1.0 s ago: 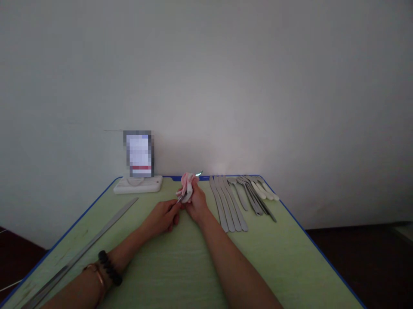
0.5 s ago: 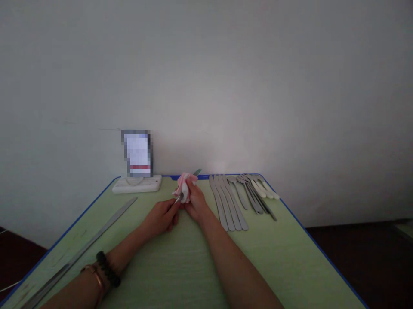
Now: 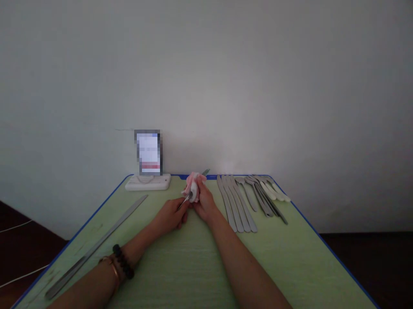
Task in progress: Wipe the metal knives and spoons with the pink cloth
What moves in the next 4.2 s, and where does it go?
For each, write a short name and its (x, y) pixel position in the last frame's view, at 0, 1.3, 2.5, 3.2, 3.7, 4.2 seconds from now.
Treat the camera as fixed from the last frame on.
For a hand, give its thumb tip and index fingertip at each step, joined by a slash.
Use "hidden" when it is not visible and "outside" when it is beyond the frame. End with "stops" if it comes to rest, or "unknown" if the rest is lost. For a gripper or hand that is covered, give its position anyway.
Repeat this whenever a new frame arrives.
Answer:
pink and white cloth: (194, 187) (194, 186) (193, 184) (205, 184) (196, 183) (200, 185)
left hand: (190, 201)/(189, 212) (191, 201)/(186, 215) (191, 198)/(190, 198) (191, 208)/(188, 213) (186, 197)/(189, 205) (189, 206)/(186, 208)
right hand: (198, 174)/(191, 183) (199, 173)/(191, 183) (195, 178)/(192, 181) (210, 173)/(204, 182) (209, 172)/(195, 179) (202, 176)/(197, 180)

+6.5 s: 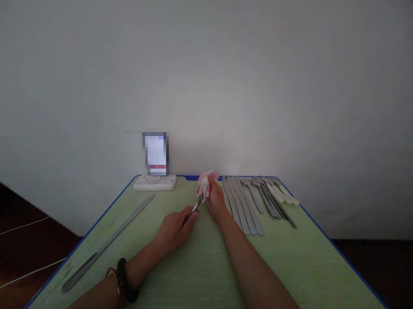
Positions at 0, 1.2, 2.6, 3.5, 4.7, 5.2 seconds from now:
metal table knife: (198, 203) (193, 185) (196, 185) (199, 184) (190, 211) (187, 215)
left hand: (193, 213)/(195, 220) (185, 209)/(181, 222) (185, 205)/(181, 220) (188, 209)/(185, 224) (190, 227)/(178, 237) (190, 221)/(182, 231)

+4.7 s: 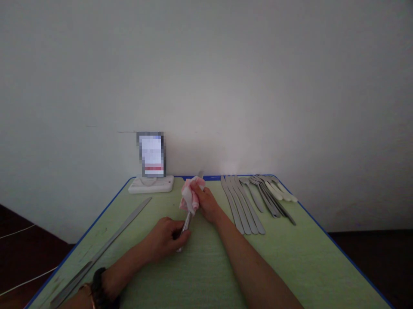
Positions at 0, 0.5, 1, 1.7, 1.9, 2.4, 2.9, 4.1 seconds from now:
metal table knife: (190, 213) (186, 218) (184, 216) (185, 213) (185, 212) (189, 210) (192, 195) (196, 199)
pink and white cloth: hidden (192, 194) (194, 192) (195, 183) (191, 186) (197, 187) (193, 193) (194, 189)
left hand: (190, 230)/(178, 240) (190, 223)/(182, 234) (189, 221)/(180, 236) (189, 217)/(182, 236) (188, 216)/(181, 234) (190, 217)/(194, 217) (184, 212)/(188, 209) (190, 223)/(189, 225)

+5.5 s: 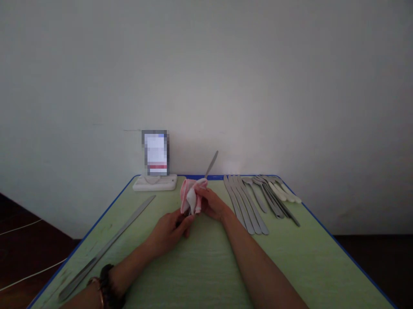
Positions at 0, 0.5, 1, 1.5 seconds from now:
metal table knife: (201, 187) (199, 188) (198, 195) (196, 190)

